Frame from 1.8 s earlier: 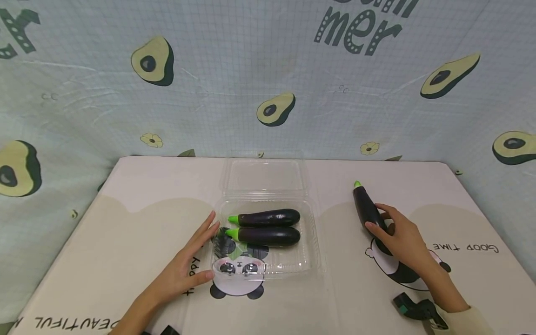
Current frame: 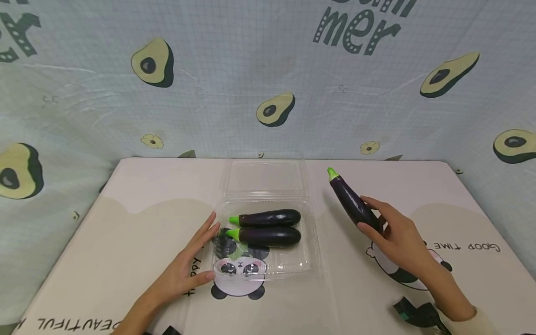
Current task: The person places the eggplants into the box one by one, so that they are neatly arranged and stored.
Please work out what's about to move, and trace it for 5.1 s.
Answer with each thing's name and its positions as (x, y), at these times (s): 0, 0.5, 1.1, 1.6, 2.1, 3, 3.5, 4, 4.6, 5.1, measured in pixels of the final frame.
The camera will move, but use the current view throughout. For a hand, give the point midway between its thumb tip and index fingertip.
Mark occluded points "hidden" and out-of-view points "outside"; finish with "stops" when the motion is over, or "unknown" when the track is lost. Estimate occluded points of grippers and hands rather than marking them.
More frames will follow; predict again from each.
dark purple eggplant with green stem: (355, 204) (346, 200) (333, 197) (315, 203) (296, 216) (276, 242) (271, 252) (267, 254) stops
right hand: (358, 213) (350, 210) (337, 208) (320, 212) (302, 224) (282, 248) (277, 254) (271, 256) stops

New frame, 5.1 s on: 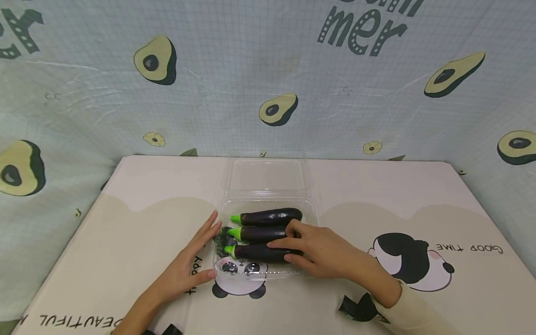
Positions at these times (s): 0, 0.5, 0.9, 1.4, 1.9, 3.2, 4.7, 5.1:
right hand: (274, 252) (275, 252) (278, 247) (297, 202) (310, 176) (306, 171) (314, 172) (318, 172)

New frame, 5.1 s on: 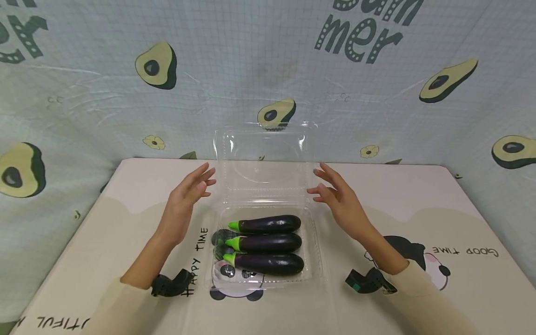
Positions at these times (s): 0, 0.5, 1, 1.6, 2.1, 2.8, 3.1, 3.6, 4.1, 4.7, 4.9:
clear plastic clamshell box: (266, 219) (266, 220) (266, 224) (267, 228) (266, 231) (266, 237) stops
left hand: (204, 174) (206, 182) (200, 186) (199, 195) (197, 209) (192, 224) (193, 231) (196, 245) (198, 254) stops
right hand: (315, 175) (317, 179) (318, 184) (326, 195) (328, 205) (332, 223) (331, 229) (329, 238) (329, 244) (326, 249) (325, 250)

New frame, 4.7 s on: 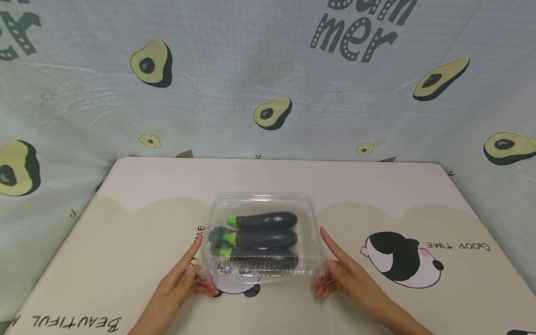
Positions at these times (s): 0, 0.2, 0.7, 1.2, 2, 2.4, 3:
left hand: (194, 252) (194, 252) (195, 250) (201, 249) stops
right hand: (322, 246) (321, 246) (318, 246) (314, 247) stops

